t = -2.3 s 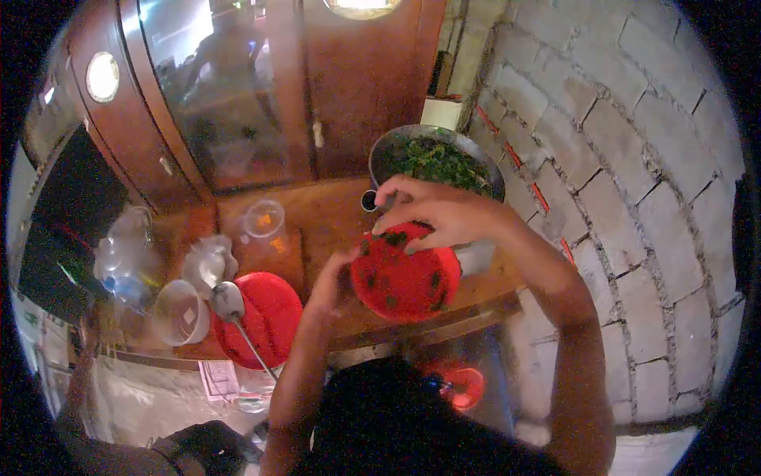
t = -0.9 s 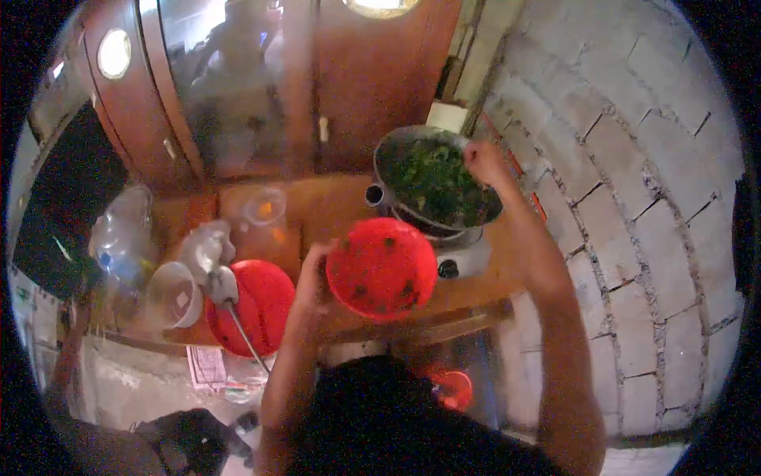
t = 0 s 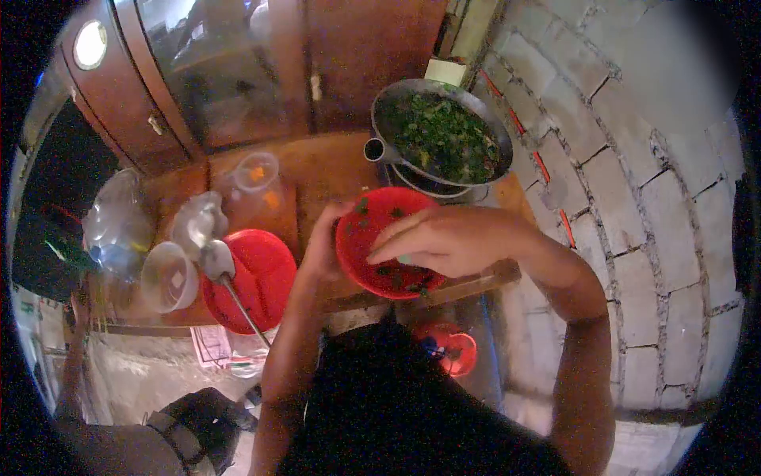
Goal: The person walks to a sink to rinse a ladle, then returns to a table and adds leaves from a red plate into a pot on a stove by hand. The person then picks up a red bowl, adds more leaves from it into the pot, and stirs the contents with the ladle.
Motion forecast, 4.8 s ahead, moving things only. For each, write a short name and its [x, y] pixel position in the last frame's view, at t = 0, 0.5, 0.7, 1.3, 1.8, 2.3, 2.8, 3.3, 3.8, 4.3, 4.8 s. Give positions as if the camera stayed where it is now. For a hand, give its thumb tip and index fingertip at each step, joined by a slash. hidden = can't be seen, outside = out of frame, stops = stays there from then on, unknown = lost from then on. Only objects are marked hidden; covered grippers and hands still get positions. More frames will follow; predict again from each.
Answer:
small red plastic bowl: [383, 236] [386, 242] [388, 240] [398, 234] [392, 236] [409, 224] [405, 224] [404, 207] [381, 221] [385, 232] [506, 269]
left hand: [345, 202]/[378, 199] [349, 199]/[382, 198] [351, 197]/[380, 195] [343, 197]/[374, 189] [338, 202]/[364, 196] [351, 214]/[373, 202] [360, 229]/[380, 216] [352, 228]/[377, 218] [334, 238]/[349, 222] [335, 247]/[349, 229] unknown
right hand: [410, 260]/[379, 260] [436, 285]/[411, 286] [438, 294]/[415, 291] [510, 94]/[508, 87] [521, 83]/[524, 81] [456, 150]/[449, 145] [400, 221]/[388, 206] [388, 262]/[382, 250] [520, 93]/[521, 79] [496, 105]/[498, 99] unknown

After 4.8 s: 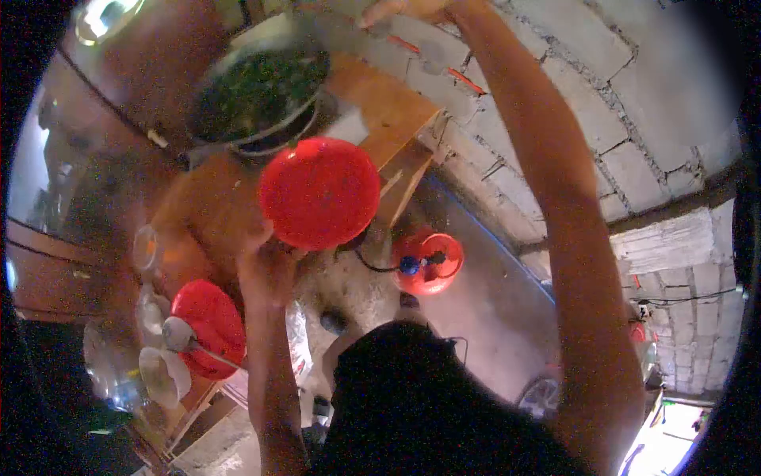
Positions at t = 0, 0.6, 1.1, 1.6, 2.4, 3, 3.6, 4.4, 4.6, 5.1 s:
small red plastic bowl: [384, 161] [488, 133] [494, 161] [500, 187] [256, 286] [202, 337] [198, 346] stops
long metal ladle: [208, 352] [208, 352] [208, 352] [208, 352] [208, 352] [165, 346] [190, 223] [275, 59] [277, 58] [269, 72]

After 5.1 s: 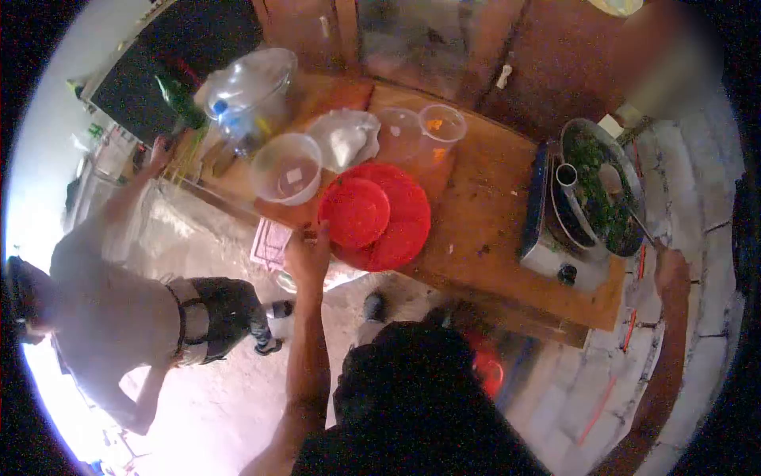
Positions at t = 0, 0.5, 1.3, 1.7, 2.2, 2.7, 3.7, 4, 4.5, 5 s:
small red plastic bowl: [354, 213] [355, 211] [407, 306] [418, 314] [424, 317] [439, 324] [440, 325] [439, 324] stops
long metal ladle: [630, 211] [632, 215] [643, 213] [650, 202] [634, 217] [631, 221] [624, 190] [628, 189] [623, 202] [638, 205]
left hand: [324, 223]/[312, 228] [327, 216]/[321, 204] [374, 289]/[388, 275] [393, 299]/[409, 285] [403, 301]/[417, 284] [423, 310]/[432, 292] [430, 309]/[442, 292] [426, 309]/[437, 294] [430, 308]/[442, 288] [426, 304]/[442, 290]
right hand: [658, 247]/[659, 258] [652, 260]/[653, 268] [662, 267]/[664, 263] [672, 268]/[672, 262] [659, 267]/[656, 257] [650, 273]/[647, 258] [654, 233]/[654, 235] [662, 221]/[663, 222] [647, 242]/[644, 234] [663, 265]/[664, 261]

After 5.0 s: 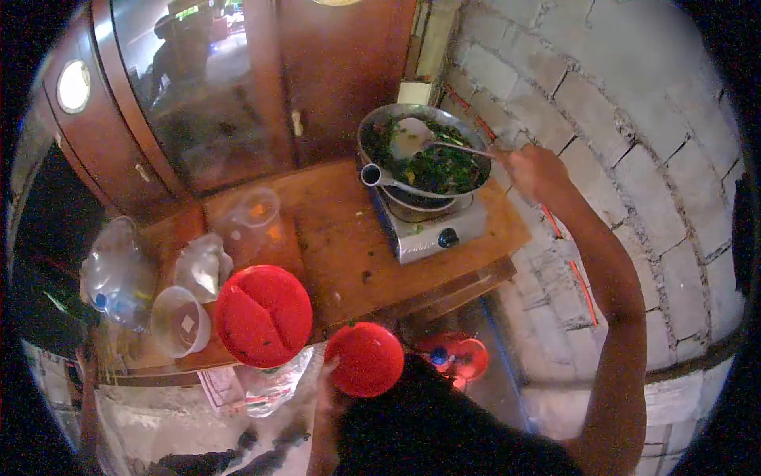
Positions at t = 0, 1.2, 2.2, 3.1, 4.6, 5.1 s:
small red plastic bowl: [364, 358] [376, 351] [372, 353] [372, 344] stops
long metal ladle: [449, 145] [469, 160] [465, 150] [465, 154] [466, 159] [492, 138]
left hand: [339, 358]/[347, 337] [351, 348]/[354, 329] [344, 352]/[352, 332] stops
right hand: [507, 168]/[508, 163] [518, 183]/[508, 173] [509, 164]/[499, 155] [524, 184]/[511, 175] [511, 173]/[496, 166] [535, 155]/[523, 147]

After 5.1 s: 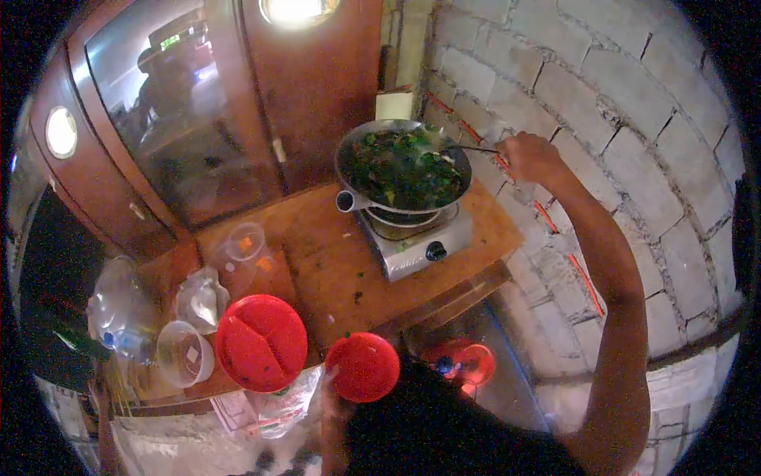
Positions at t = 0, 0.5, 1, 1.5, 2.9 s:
long metal ladle: [466, 146] [461, 137] [441, 171] [443, 146] [438, 165]
right hand: [512, 158]/[500, 151] [507, 178]/[507, 166] [488, 220]/[484, 206] [472, 177]/[469, 163] [486, 191]/[480, 178]

